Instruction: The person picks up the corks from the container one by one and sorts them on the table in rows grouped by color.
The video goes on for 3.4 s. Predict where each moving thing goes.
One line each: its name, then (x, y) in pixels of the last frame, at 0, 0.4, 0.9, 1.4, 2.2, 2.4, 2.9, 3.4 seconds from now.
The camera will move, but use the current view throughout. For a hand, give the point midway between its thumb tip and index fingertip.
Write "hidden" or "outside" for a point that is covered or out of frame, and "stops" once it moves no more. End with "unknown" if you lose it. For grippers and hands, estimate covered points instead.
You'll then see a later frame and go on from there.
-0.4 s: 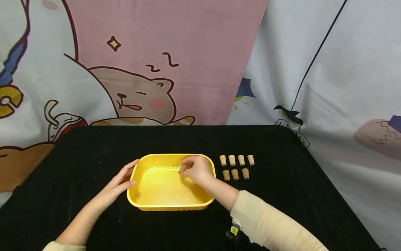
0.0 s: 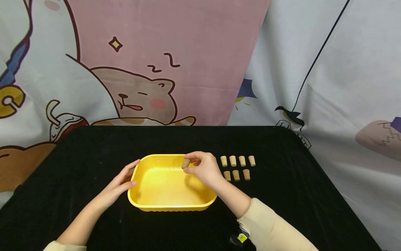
tan cork: (186, 164) (192, 164) (209, 167) (230, 168) (256, 169) (256, 170) (256, 174) (256, 174)
right hand: (188, 164) (195, 164) (212, 168) (234, 169) (261, 169) (262, 170) (262, 173) (262, 174)

